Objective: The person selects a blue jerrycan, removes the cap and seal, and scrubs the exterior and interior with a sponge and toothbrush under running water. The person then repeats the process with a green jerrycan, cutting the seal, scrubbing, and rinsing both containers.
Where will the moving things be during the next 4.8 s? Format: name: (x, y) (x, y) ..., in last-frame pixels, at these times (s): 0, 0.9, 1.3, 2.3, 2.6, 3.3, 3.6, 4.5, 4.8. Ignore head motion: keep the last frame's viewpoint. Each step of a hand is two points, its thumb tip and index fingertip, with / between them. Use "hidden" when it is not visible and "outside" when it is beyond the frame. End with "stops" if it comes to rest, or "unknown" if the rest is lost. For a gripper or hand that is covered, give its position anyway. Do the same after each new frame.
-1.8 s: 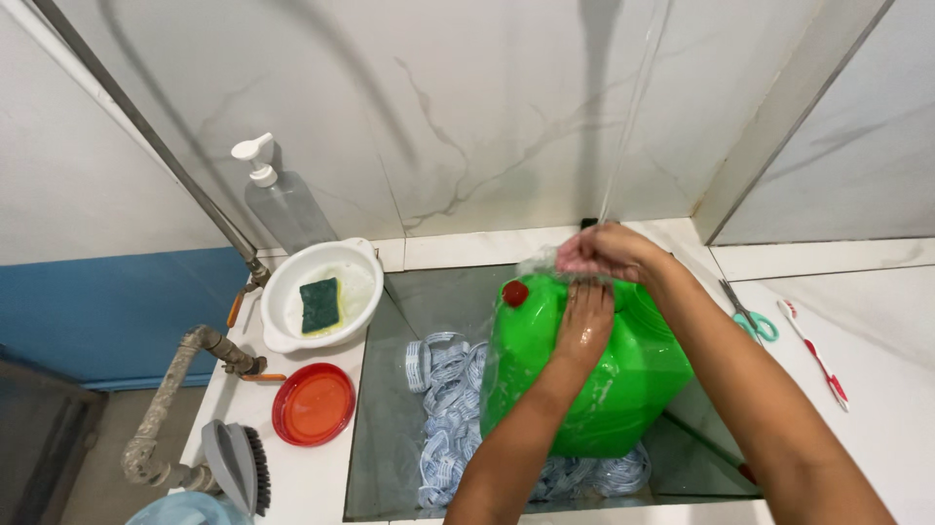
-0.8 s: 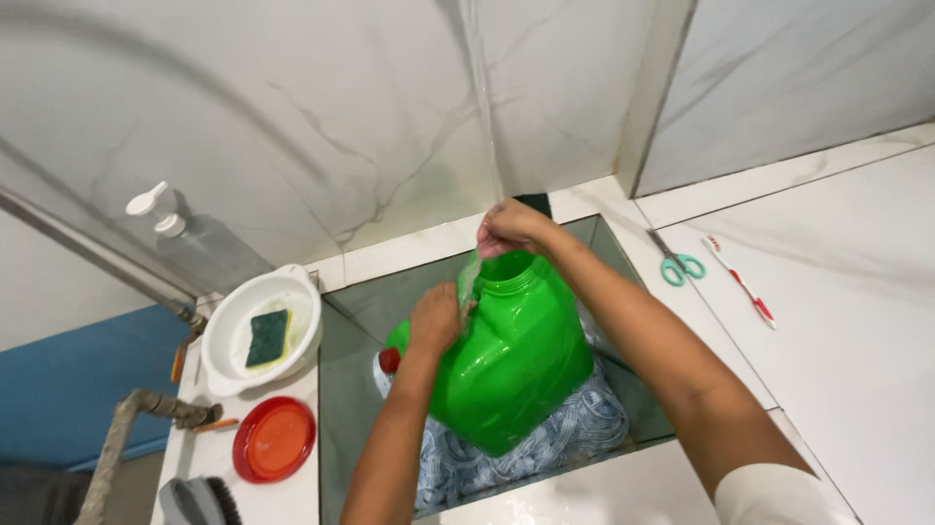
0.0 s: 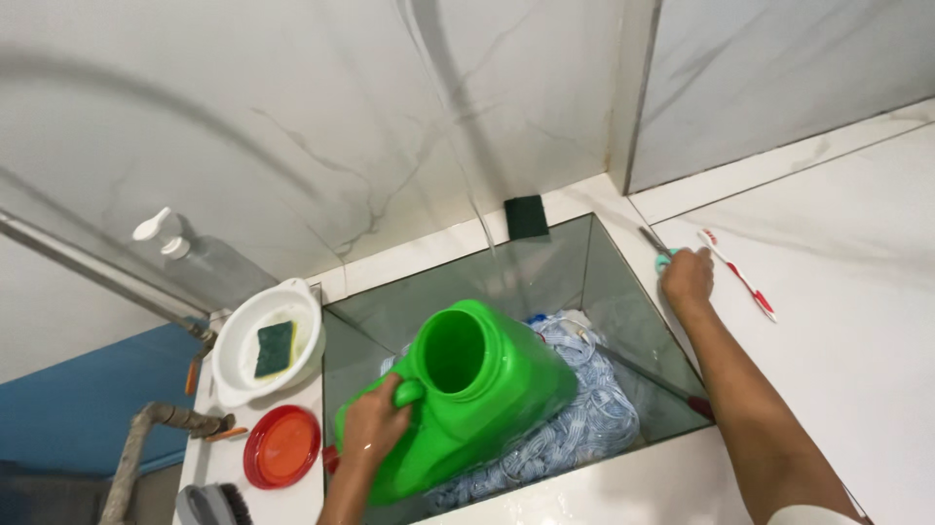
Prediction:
green plastic jerrycan: (460, 401) (350, 427) (346, 435) (371, 432) (376, 427) (381, 438) (402, 409) (565, 366) (584, 366)
teal-handled scissors: (660, 252) (557, 338) (547, 342) (550, 329) (508, 322) (495, 277) (570, 290) (743, 331) (743, 331)
left hand: (409, 404)/(401, 382) (190, 423)/(185, 407) (194, 429)/(188, 415) (218, 450)/(205, 443) (236, 470)/(216, 462) (265, 483)/(238, 464) (287, 442)/(271, 437) (573, 360)/(556, 340) (569, 355)/(560, 339)
right hand: (666, 265)/(673, 263) (579, 351)/(565, 326) (569, 346)/(549, 331) (544, 345)/(543, 338) (514, 329)/(513, 322) (503, 292)/(512, 286) (575, 301)/(584, 313) outside outside

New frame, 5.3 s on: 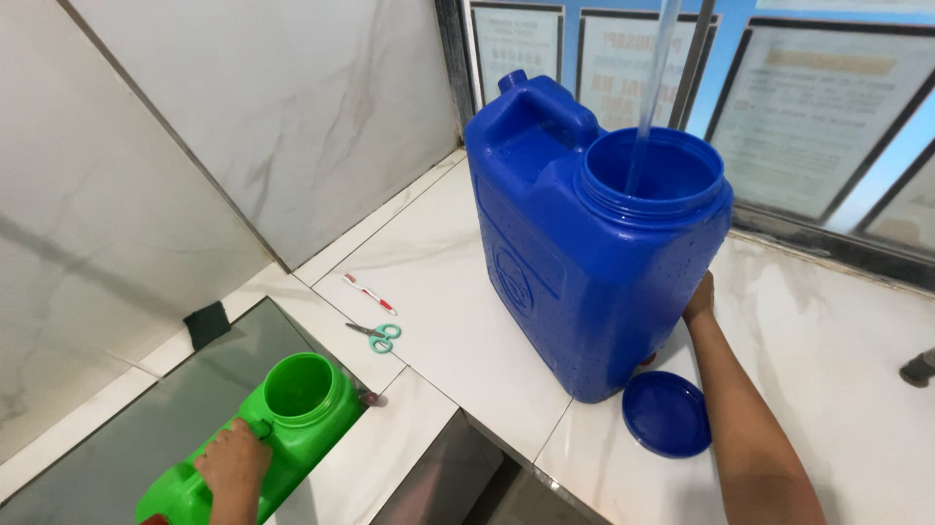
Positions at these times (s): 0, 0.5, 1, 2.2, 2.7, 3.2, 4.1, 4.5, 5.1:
green plastic jerrycan: (266, 445) (233, 465) (213, 476) (187, 463) (225, 437) (156, 502) outside outside outside
dark green scouring pad: (206, 324) (206, 324) (206, 324) hidden hidden (160, 325) hidden hidden (176, 384)
left hand: (248, 438)/(239, 434) (213, 447)/(190, 441) (186, 440)/(174, 447) (150, 451)/(136, 443) (210, 388)/(188, 386) outside outside outside outside
right hand: (666, 266)/(666, 265) (663, 387)/(661, 405) (176, 383)/(180, 388) (129, 371)/(130, 384) (106, 354)/(107, 361) (148, 355)/(160, 346) (166, 377)/(147, 414) (158, 360)/(145, 398) (202, 364)/(214, 378)

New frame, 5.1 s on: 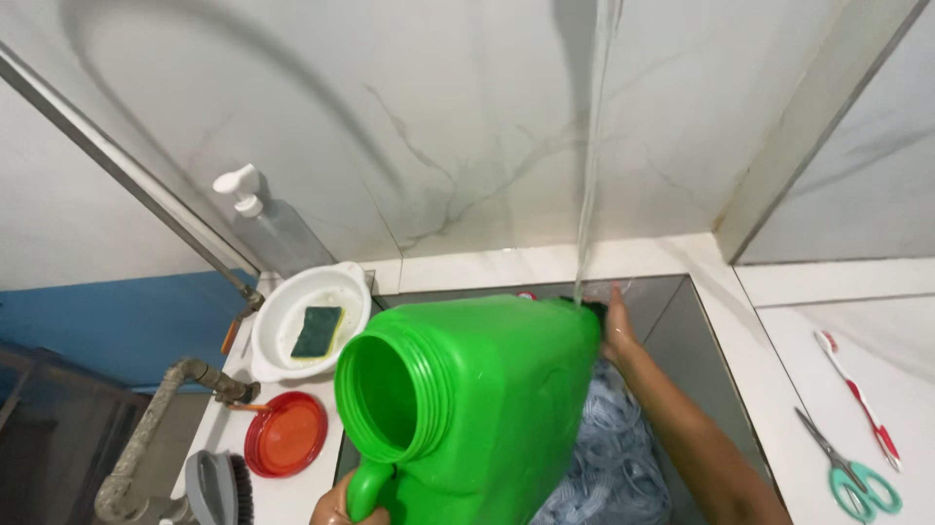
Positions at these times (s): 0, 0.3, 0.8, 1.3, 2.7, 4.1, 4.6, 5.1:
green plastic jerrycan: (470, 408) (479, 414) (469, 408) (437, 443) (564, 385) (448, 391) (475, 349) (535, 331)
dark green scouring pad: (590, 311) (608, 373) (612, 256) stops
left hand: (387, 510)/(381, 466) (378, 500)/(383, 464) (386, 463)/(388, 428) (373, 472)/(370, 438) (577, 323)/(562, 331) (282, 458)/(323, 431) (247, 392)/(296, 374) (555, 236)/(548, 158)
right hand: (597, 287)/(591, 301) (630, 305)/(624, 319) (556, 327)/(548, 317) (549, 345)/(545, 350) (575, 340)/(577, 287) (539, 229)/(566, 217) (604, 256)/(612, 264) (598, 373)/(599, 359)

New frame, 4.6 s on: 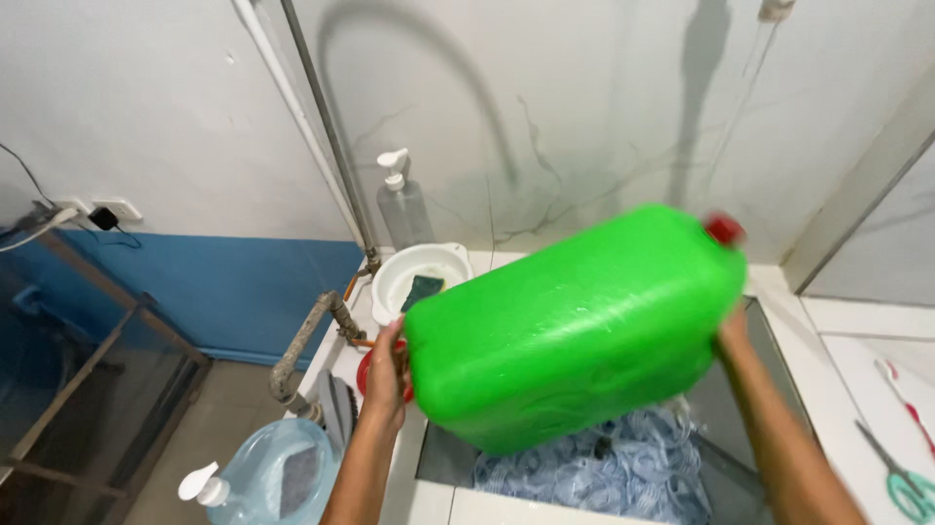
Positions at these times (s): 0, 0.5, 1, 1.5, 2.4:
green plastic jerrycan: (570, 332) (632, 316) (590, 367) (617, 397) (569, 412)
dark green scouring pad: (692, 276) (692, 276) (692, 276) (692, 276) (668, 292)
left hand: (395, 326)/(419, 329) (719, 190)/(700, 157) (487, 266)/(472, 257) (606, 326)/(595, 351) (533, 394)/(524, 376)
right hand: (683, 276)/(686, 287) (664, 383)/(662, 376) (728, 346)/(741, 318) (626, 321)/(622, 316) (641, 309)/(669, 286)

